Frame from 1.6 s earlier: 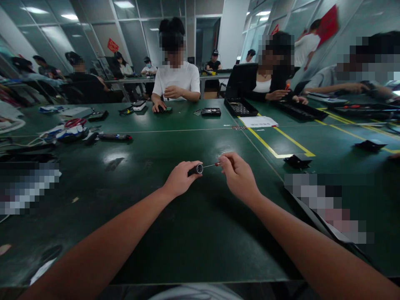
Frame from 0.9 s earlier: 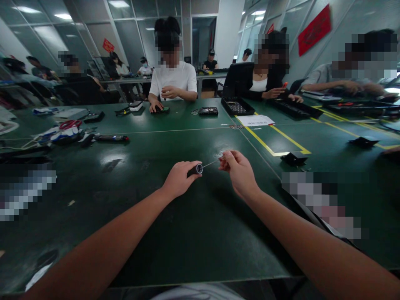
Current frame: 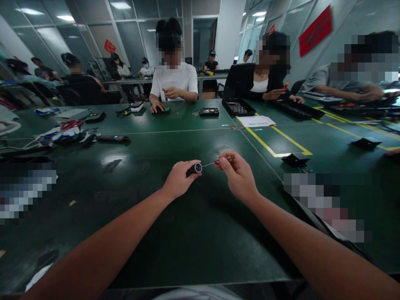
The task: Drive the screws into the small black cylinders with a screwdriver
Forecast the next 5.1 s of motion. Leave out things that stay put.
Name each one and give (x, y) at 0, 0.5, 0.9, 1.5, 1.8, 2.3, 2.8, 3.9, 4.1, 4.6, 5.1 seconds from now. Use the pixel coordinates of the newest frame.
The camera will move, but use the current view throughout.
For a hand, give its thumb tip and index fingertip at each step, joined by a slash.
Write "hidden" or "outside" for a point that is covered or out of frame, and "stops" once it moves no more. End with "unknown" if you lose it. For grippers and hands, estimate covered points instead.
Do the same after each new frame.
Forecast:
right hand: (222, 158)/(218, 159) (227, 152)/(220, 158) (229, 151)/(222, 157) (224, 156)/(216, 158) (224, 154)/(214, 162) (223, 161)/(215, 156) (219, 164)/(217, 158) (228, 150)/(225, 157) (224, 153)/(221, 158) (224, 155)/(221, 158) (226, 156)/(218, 155)

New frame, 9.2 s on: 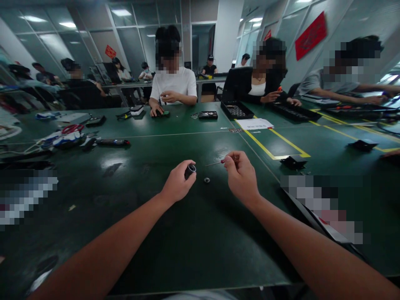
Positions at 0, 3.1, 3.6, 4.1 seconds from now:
small red-handled screwdriver: (222, 162) (216, 166) stops
right hand: (227, 157)/(225, 159) (219, 161)/(217, 164) (218, 162)/(217, 165) (217, 162)/(218, 161)

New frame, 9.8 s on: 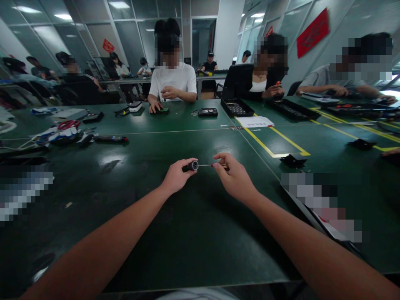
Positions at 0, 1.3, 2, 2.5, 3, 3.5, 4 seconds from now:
small red-handled screwdriver: (212, 166) (214, 162) (218, 162) stops
right hand: (215, 163)/(213, 160) (222, 156)/(217, 160) (226, 152)/(222, 158) (221, 156)/(219, 159) (225, 154)/(223, 158) stops

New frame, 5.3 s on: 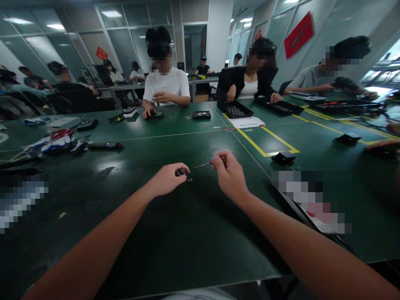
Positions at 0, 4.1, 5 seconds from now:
small black cylinder: hidden (61, 208) (186, 166)
left hand: (186, 176)/(190, 174) (76, 203)/(78, 198) (190, 170)/(192, 162)
right hand: (216, 157)/(214, 160) (209, 160)/(208, 165) (215, 157)/(213, 161)

